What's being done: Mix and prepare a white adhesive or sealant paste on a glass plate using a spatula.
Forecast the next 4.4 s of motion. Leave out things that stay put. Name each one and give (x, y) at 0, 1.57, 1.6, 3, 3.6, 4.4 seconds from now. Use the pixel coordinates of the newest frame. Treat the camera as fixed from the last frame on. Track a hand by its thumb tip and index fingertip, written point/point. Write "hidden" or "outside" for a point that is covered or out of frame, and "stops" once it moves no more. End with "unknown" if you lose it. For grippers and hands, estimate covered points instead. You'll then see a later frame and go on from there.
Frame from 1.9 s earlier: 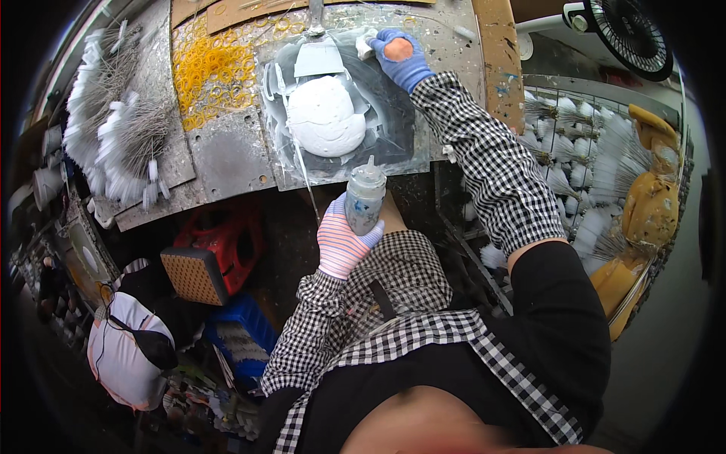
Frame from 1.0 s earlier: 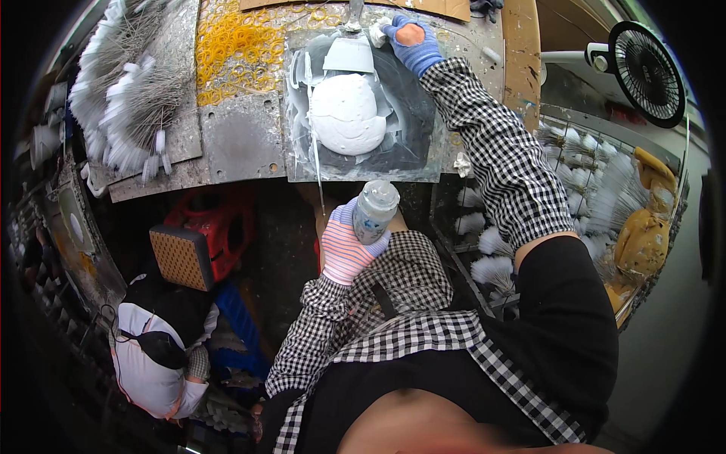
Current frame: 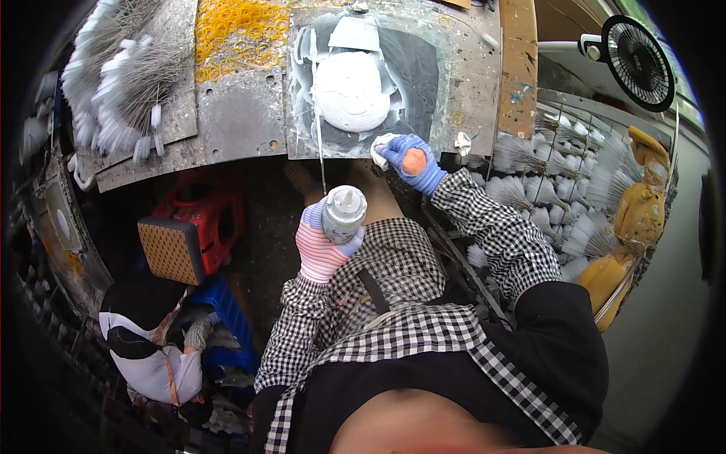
translucent plastic squeeze bottle: (344, 213) (352, 193) (352, 193) (355, 203) (342, 213) (208, 259)
crumpled white wiping rag: (382, 150) (397, 24) (399, 32) (436, 44) (439, 99) outside
left hand: (362, 232)/(336, 202) (369, 216)/(344, 187) unknown
right hand: (387, 155)/(380, 149) (408, 40)/(408, 36) (406, 47)/(405, 42) (436, 53)/(438, 53) (445, 104)/(445, 97) (425, 60)/(442, 62)

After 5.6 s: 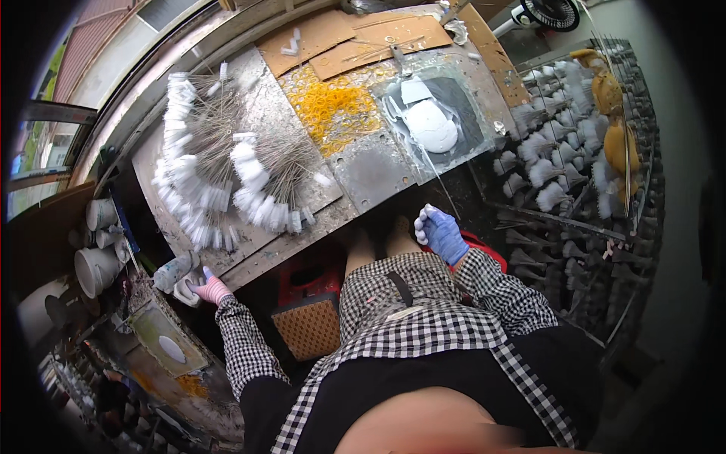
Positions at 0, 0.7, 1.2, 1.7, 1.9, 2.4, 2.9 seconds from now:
all-red plastic stool: (483, 252) (483, 252) (470, 251) (440, 235) (427, 238) hidden hidden
left hand: (207, 269)/(191, 277) (360, 181)/(360, 172) (368, 174)/(369, 168) (367, 180)/(370, 173) (377, 180)/(378, 173) (373, 181)/(374, 175) (370, 170)/(368, 167)
right hand: (428, 207)/(426, 217) (431, 262)/(436, 268) (443, 256)/(436, 259) (413, 239)/(417, 239) (416, 215)/(418, 208) (464, 182)/(465, 188) (444, 188)/(436, 195)

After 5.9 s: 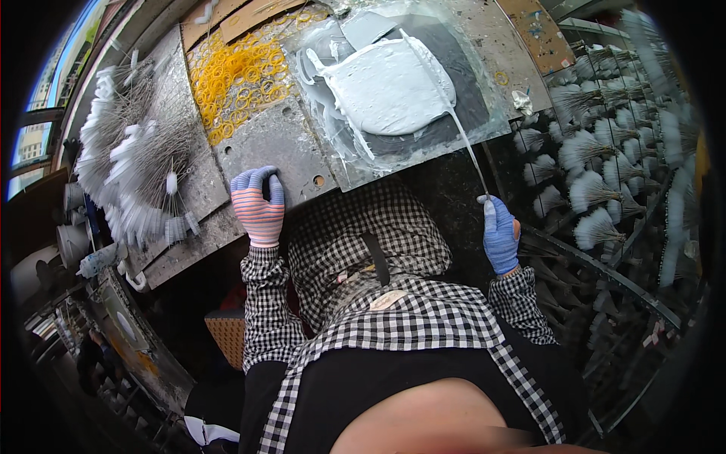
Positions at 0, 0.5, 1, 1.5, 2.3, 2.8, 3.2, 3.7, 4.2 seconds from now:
long thin paste-coated spatula: (449, 109) (412, 126) (377, 137) (435, 115) (435, 113) (448, 112) (402, 125) (398, 124) (458, 105)
right hand: (491, 202)/(485, 194) (462, 220)/(457, 215) (444, 225)/(440, 219) (479, 205)/(475, 198) (481, 203)/(477, 197) (484, 205)/(479, 200) (460, 219)/(455, 212) (459, 215)/(454, 209) (494, 198)/(489, 192)

